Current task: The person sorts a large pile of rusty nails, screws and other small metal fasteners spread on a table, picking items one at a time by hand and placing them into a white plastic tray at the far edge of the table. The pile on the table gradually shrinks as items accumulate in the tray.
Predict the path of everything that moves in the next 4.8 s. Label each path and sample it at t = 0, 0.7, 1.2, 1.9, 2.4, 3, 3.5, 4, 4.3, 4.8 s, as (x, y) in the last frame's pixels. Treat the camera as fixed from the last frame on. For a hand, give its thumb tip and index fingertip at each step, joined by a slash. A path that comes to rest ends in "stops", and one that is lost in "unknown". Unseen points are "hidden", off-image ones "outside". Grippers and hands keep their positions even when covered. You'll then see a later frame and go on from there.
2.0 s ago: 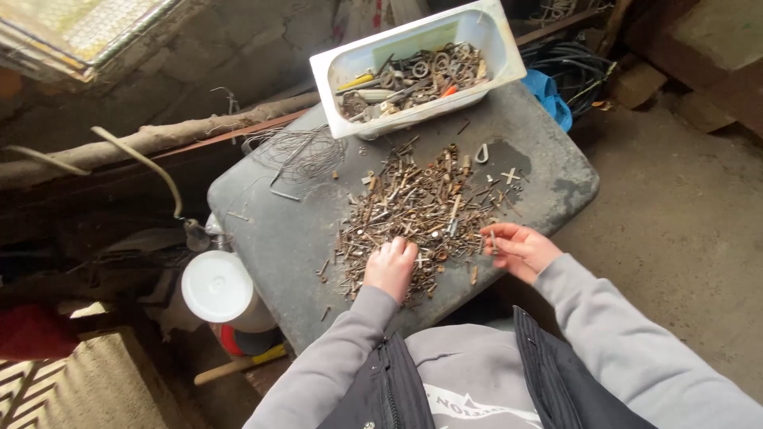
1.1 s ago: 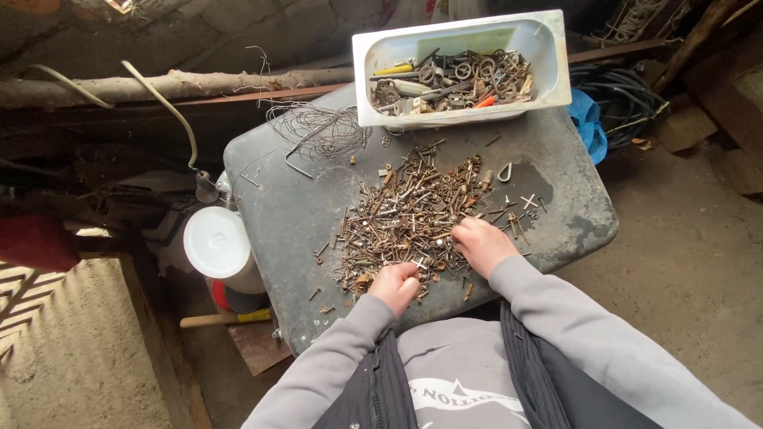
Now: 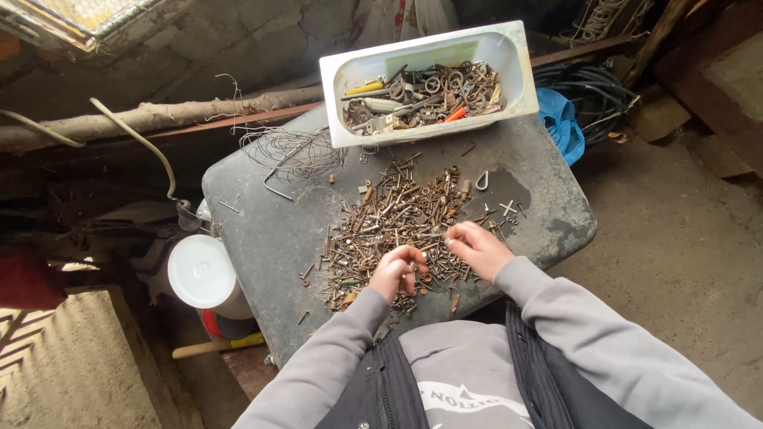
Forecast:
pale flat metal strip: hidden (408, 250) (472, 258) (489, 101) stops
small metal fastener: (412, 267) (397, 245) (353, 251) (383, 232) (453, 114) hidden hidden hidden hidden hidden
left hand: (409, 269)/(424, 262) (397, 235)/(398, 258) (350, 235)/(344, 255) (387, 210)/(388, 225) (454, 113)/(458, 119) (347, 190)/(355, 184) (361, 291)/(358, 284) (363, 294)/(354, 286) (366, 297)/(354, 285) (368, 286)/(363, 284)
right hand: (449, 241)/(447, 242) (408, 252)/(409, 266) (471, 250)/(465, 252) (517, 114)/(501, 112) (518, 134)/(515, 124) (529, 231)/(522, 221) (461, 259)/(455, 250) (409, 293)/(405, 277) (429, 278)/(432, 258) (437, 277)/(440, 267)

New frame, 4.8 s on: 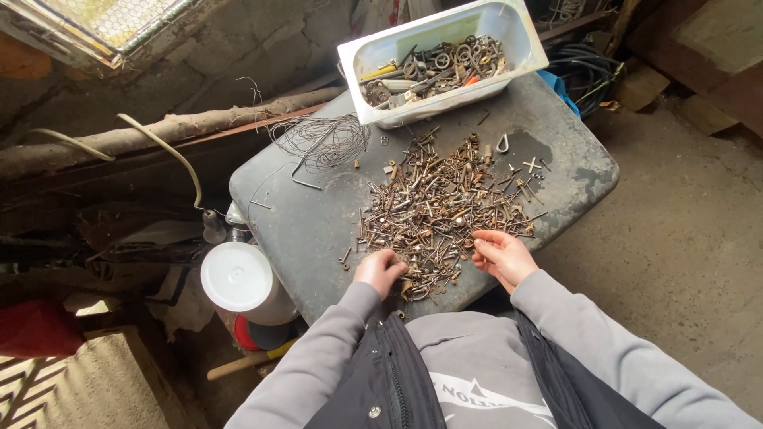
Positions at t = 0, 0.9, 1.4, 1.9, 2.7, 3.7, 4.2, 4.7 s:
bunch of rusty metal pieces: hidden hidden hidden hidden (378, 262) (446, 211) (461, 148) (440, 65)
left hand: (407, 265)/(401, 265) (398, 204)/(387, 200) (399, 237)/(391, 227) (385, 221)/(381, 229) (377, 245)/(386, 248) (439, 201)/(447, 202) (455, 144)/(455, 144) (414, 74)/(404, 71)
right hand: (476, 243)/(475, 235) (475, 243)/(468, 237) (457, 227)/(450, 219) (462, 237)/(459, 205) (460, 208)/(464, 220) (455, 212)/(451, 221) (464, 148)/(460, 153) (473, 71)/(473, 61)

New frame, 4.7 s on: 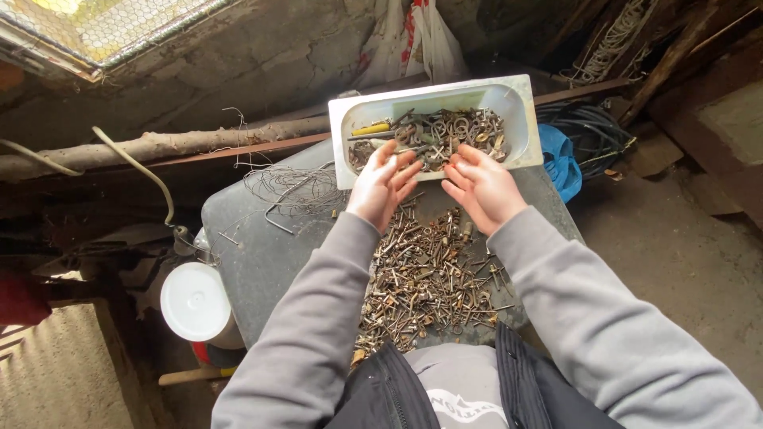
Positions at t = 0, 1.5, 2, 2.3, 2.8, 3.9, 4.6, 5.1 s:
handful of rusty screws and nuts: hidden (387, 314) (380, 331) (382, 334) (386, 336) (386, 327) (399, 330) (425, 334)
left hand: (396, 157)/(391, 143) (382, 326)/(385, 293) (375, 296)/(395, 298) (378, 296)/(396, 300) (380, 300)/(398, 303) (372, 307)/(396, 305) (380, 312)/(414, 310) (409, 312)/(445, 315)
right hand: (458, 166)/(464, 147) (403, 323)/(400, 315) (372, 345)/(367, 340) (381, 346)/(373, 343) (389, 345)/(375, 342) (429, 318)/(423, 308) (412, 351)/(425, 350) (458, 330)/(453, 316)

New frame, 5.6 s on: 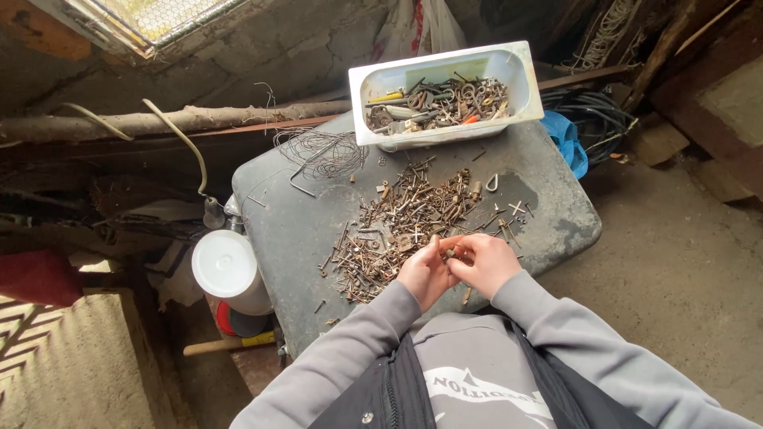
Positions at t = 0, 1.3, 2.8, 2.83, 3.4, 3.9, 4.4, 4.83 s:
handful of rusty screws and nuts: (447, 255) (423, 101) hidden hidden hidden hidden hidden hidden
flat rusty metal piece: hidden hidden (397, 240) (394, 240) (416, 109) hidden hidden hidden
left hand: (436, 237)/(464, 238) (405, 81)/(409, 91) (342, 303)/(349, 295) (343, 303)/(349, 295) (351, 301)/(357, 293) (358, 329)/(328, 272) (355, 328)/(328, 268) (359, 319)/(327, 262)
right hand: (450, 263)/(458, 257) (494, 94)/(487, 92) (408, 251)/(398, 238) (404, 251)/(396, 241) (433, 120)/(427, 100) (471, 262)/(472, 247) (459, 332)/(451, 317) outside/(509, 416)

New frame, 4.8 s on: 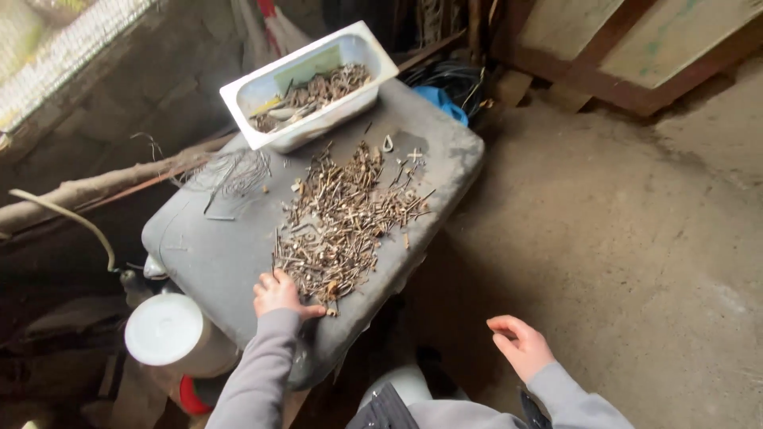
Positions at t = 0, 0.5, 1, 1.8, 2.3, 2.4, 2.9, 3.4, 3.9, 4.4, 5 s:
teardrop-shaped metal loop: (387, 144) (387, 144) (387, 144) (389, 142) (341, 66) (339, 67) hidden hidden hidden hidden hidden
left hand: (325, 312)/(273, 273) (326, 312)/(270, 270) (306, 325)/(288, 287) (346, 228)/(348, 220) (343, 218)/(345, 212) (334, 220)/(336, 213) (304, 293)/(307, 289) (306, 326)/(318, 304) (305, 332)/(321, 302) (338, 313)/(335, 312) (339, 309)/(334, 312)

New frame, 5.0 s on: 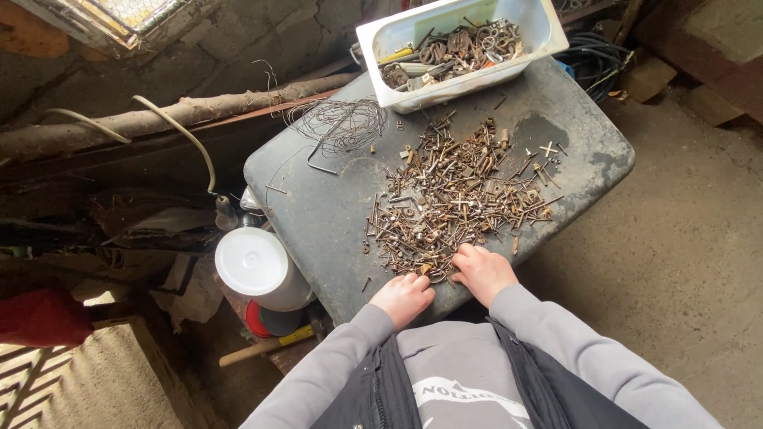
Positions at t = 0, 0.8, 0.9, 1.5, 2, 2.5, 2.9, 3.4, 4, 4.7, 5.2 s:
thin rusty nail: hidden hidden hidden (492, 207) (516, 192) (510, 199) (518, 202) (513, 213) (519, 242) (457, 243) (495, 226)
short steel screw: hidden hidden hidden hidden hidden (394, 198) (386, 207) (387, 212) (387, 219) (431, 234) (420, 231)
left hand: (427, 297)/(422, 299) (416, 283)/(420, 278) (405, 274)/(409, 265) (371, 227)/(365, 221) (380, 213)/(377, 213) (397, 211)/(390, 205) (389, 210)/(395, 207) (410, 219)/(401, 216) (390, 205)/(398, 219) (427, 242)/(425, 242) (423, 233)/(428, 234)
right hand: (454, 280)/(461, 267) (456, 279)/(459, 267) (455, 271)/(456, 259) (494, 209)/(491, 219) (518, 194)/(512, 204) (511, 192)/(506, 203) (523, 191)/(515, 199) (517, 209)/(510, 212) (523, 238)/(518, 237) (456, 254)/(463, 248) (494, 231)/(492, 223)

